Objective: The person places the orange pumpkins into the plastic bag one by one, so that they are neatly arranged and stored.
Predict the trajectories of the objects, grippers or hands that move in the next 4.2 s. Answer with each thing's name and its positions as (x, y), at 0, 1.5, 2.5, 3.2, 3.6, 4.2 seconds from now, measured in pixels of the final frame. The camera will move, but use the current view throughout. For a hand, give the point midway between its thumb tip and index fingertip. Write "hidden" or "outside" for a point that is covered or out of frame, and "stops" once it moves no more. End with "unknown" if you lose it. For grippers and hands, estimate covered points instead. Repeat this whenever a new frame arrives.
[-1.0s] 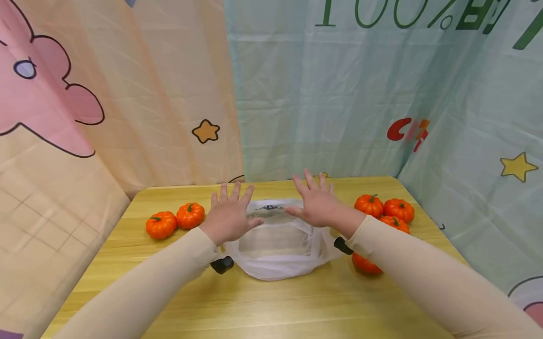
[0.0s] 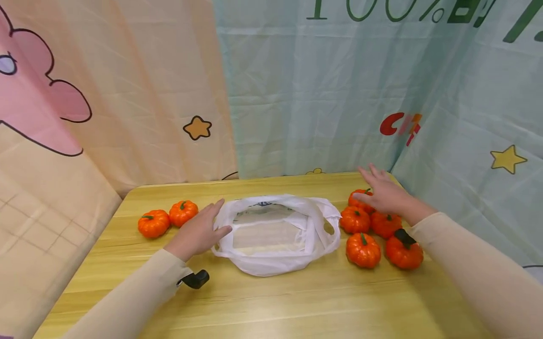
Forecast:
small orange pumpkin: (392, 204) (392, 204) (392, 199) (367, 176) (324, 177) (270, 200)
right hand: (354, 182) (393, 198) (397, 196) (370, 172) (326, 175) (271, 197)

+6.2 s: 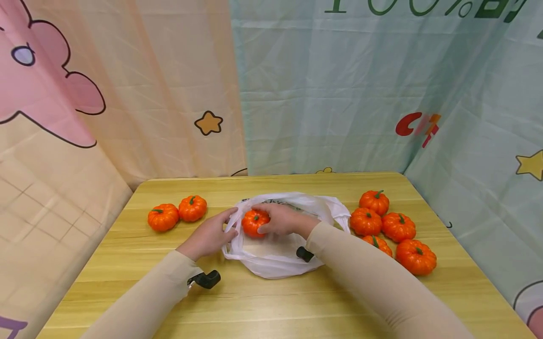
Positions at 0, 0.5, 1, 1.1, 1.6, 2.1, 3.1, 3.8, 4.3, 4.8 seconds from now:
right hand: (251, 220) (252, 220) (259, 216) (261, 214) (293, 191) (344, 184) (396, 208) (398, 220) stops

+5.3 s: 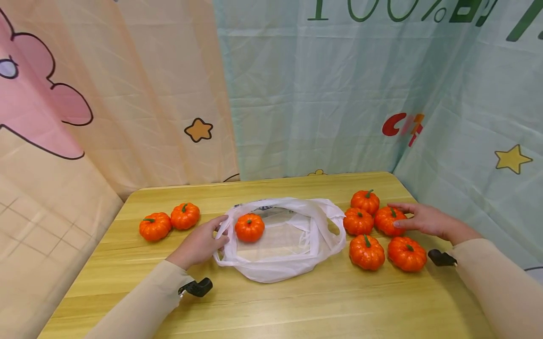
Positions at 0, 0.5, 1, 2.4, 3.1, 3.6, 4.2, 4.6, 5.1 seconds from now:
small orange pumpkin: (390, 220) (390, 213) (384, 203) (307, 200) (285, 212) (280, 205) (268, 205) (275, 214) (275, 215)
right hand: (390, 215) (389, 208) (384, 198) (307, 196) (281, 208) (276, 203) (265, 203) (271, 211) (270, 213)

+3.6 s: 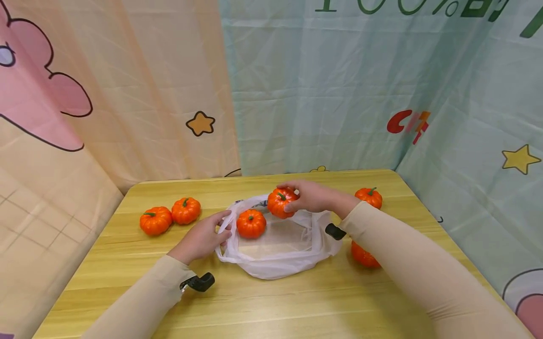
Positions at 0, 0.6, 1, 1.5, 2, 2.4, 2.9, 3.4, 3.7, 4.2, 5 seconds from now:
small orange pumpkin: (283, 202) (271, 202) (278, 210) (278, 212) (277, 215) (276, 216) stops
right hand: (278, 200) (267, 200) (273, 207) (272, 210) (272, 213) (272, 215) (273, 216) (272, 217) (271, 217) (272, 214) (296, 188)

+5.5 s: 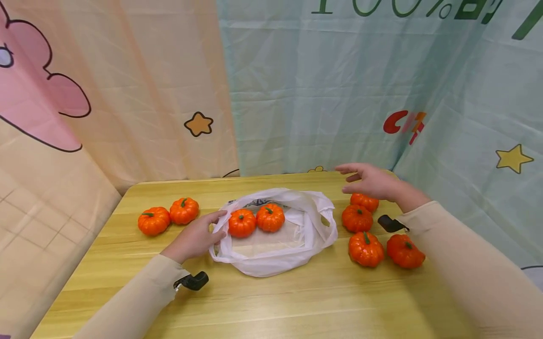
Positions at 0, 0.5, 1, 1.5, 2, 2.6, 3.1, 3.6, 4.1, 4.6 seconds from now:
small orange pumpkin: (406, 251) (406, 251) (406, 251) (406, 251) (406, 250) (402, 229) (384, 202) (363, 188) (338, 184) (297, 186)
right hand: (336, 181) (373, 207) (397, 234) (403, 246) (403, 246) (399, 224) (382, 198) (362, 184) (336, 179) (294, 182)

